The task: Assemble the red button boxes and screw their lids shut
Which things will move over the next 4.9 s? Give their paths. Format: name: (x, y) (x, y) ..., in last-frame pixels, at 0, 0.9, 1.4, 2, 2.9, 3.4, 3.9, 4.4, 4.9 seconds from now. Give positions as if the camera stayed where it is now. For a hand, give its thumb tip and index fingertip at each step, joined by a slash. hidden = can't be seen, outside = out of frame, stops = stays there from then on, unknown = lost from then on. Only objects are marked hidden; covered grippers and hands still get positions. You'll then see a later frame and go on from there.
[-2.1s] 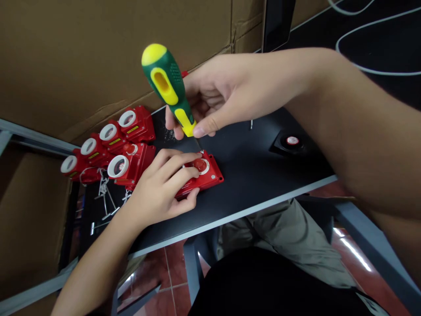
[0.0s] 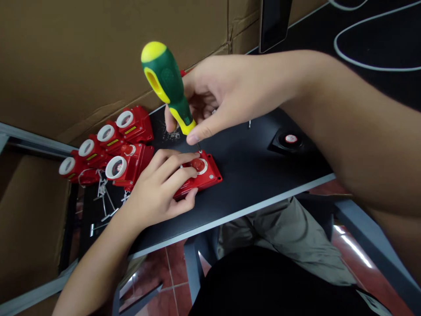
green and yellow screwdriver: (171, 92) (177, 96) (179, 96) (172, 95) (174, 90) (180, 90) (180, 99) (182, 104) (181, 109)
right hand: (188, 144)/(178, 138) (183, 151)/(183, 132) (179, 158)/(172, 135) (168, 157)/(195, 111) (187, 143)/(172, 131) (177, 157)/(174, 127) (142, 96)/(140, 98) (126, 73)/(159, 91) unknown

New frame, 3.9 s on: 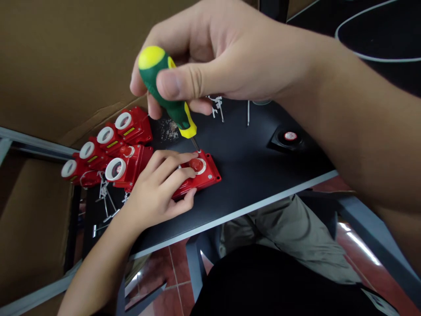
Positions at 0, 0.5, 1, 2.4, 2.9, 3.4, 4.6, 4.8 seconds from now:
green and yellow screwdriver: (172, 99) (176, 104) (171, 110) hidden (197, 31) (190, 44) (200, 69) (202, 69)
red button box with white ring: (191, 175) (191, 175) (191, 175) (191, 175) (196, 176) (196, 178) (197, 162) (198, 162)
left hand: (192, 185)/(195, 179) (192, 185)/(195, 179) (193, 185)/(195, 180) (198, 189)/(188, 169) (201, 200)/(185, 179) (202, 200)/(179, 172) (169, 170)/(188, 163) (175, 170)/(193, 161)
right hand: (130, 98)/(133, 100) (118, 75)/(152, 91) unknown

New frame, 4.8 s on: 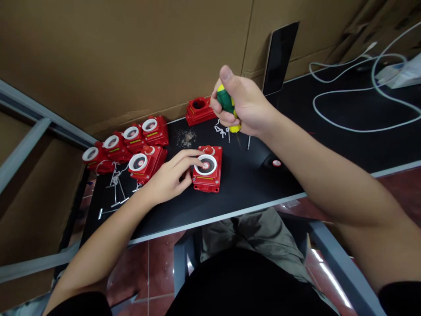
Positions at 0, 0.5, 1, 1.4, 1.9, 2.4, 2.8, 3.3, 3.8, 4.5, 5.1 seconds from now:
green and yellow screwdriver: (230, 111) (257, 88) (230, 131) (216, 153) (223, 153) stops
red button box with white ring: (207, 168) (209, 174) (193, 170) (193, 169) (191, 168) (191, 167) (191, 168) (186, 164) (185, 164) (182, 164) (182, 164)
white string: (220, 131) (220, 131) (220, 131) (220, 131) (220, 131) (220, 131) (220, 131) (221, 131) (222, 129) (200, 173) (200, 175)
left hand: (187, 170)/(204, 166) (193, 181)/(203, 173) (201, 180)/(193, 172) (200, 178)/(192, 170) (194, 175)/(189, 170) (196, 174)/(189, 169) (196, 174)/(190, 169) (188, 170)/(190, 160) (192, 171)/(194, 157) (199, 171)/(201, 169) (199, 175)/(199, 178)
right hand: (210, 53)/(214, 97) (238, 34)/(240, 68) unknown

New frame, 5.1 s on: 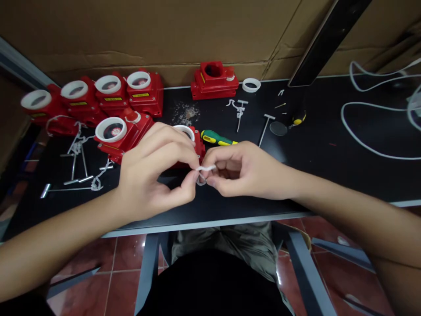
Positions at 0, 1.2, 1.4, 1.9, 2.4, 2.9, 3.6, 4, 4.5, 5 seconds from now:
white string: (203, 172) (189, 157) (183, 150) (181, 187) (205, 176) (201, 167) (204, 168) (200, 164) (196, 166) (207, 166)
left hand: (199, 170)/(199, 175) (164, 119)/(164, 135) (156, 113)/(142, 145) (176, 201)/(154, 168) (204, 181)/(210, 176) (194, 165)/(210, 165) (200, 177)/(200, 175) (194, 181)/(200, 178) (205, 179)/(193, 160) (220, 176)/(205, 179)
right hand: (207, 190)/(205, 184) (202, 181)/(206, 181) (204, 173)/(207, 174) (205, 168)/(206, 168) (204, 172)/(203, 167) (205, 161)/(206, 163) (216, 173)/(216, 175) (218, 182)/(225, 186) (202, 167)/(204, 166) (209, 168)/(210, 167)

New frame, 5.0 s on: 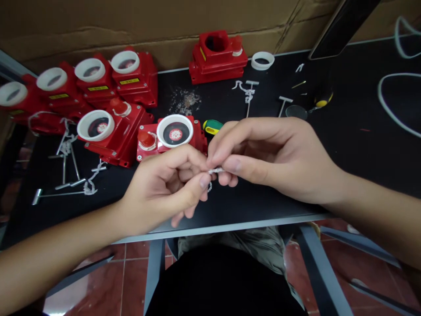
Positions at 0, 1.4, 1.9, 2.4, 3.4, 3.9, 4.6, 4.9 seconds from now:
white string: (212, 174) (212, 159) (213, 162) (214, 164) (214, 162) (210, 165) (215, 170) (216, 171)
left hand: (228, 181)/(209, 182) (217, 164)/(217, 163) (218, 162)/(223, 169) (224, 173)/(223, 175) (213, 176)/(223, 169) (219, 176)/(219, 178) (223, 177)/(221, 178) (219, 182)/(219, 192)
right hand: (214, 174)/(216, 171) (209, 189)/(223, 178) (213, 173)/(221, 172) (213, 178)/(216, 177) (212, 181)/(222, 170) (216, 167)/(215, 171) (219, 179)/(224, 175) (220, 176)/(223, 177)

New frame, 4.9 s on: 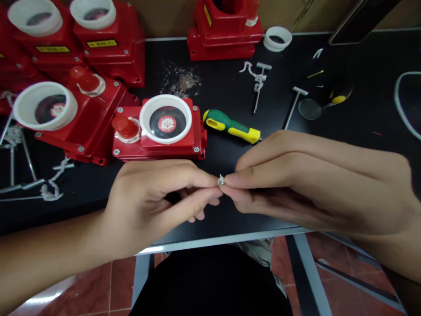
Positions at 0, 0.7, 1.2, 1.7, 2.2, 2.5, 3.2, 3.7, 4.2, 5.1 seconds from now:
green and yellow screwdriver: (242, 131) (242, 131) (242, 131) (242, 131) (242, 133) (339, 52) (322, 93) (318, 98) (318, 101) (284, 145)
white string: (220, 180) (210, 191) (218, 199) (226, 206) (228, 209) (224, 197) (211, 189) (214, 184) (215, 189) (207, 177)
small silver screw: (221, 183) (220, 198) (223, 205) (226, 211) (223, 208) (221, 206) (207, 185) (207, 186) (208, 188) (200, 170)
left hand: (224, 195)/(223, 208) (218, 201)/(226, 198) (225, 207)/(214, 203) (227, 224)/(220, 216) (227, 219)/(219, 218) (227, 214)/(213, 203) (220, 189)/(198, 194) (214, 194)/(200, 192) (218, 195)/(198, 194) (216, 180)/(187, 182)
right hand: (226, 188)/(231, 191) (226, 200)/(230, 206) (225, 201)/(228, 204) (230, 224)/(233, 205) (228, 137)/(226, 129) (314, 48)/(297, 49) unknown

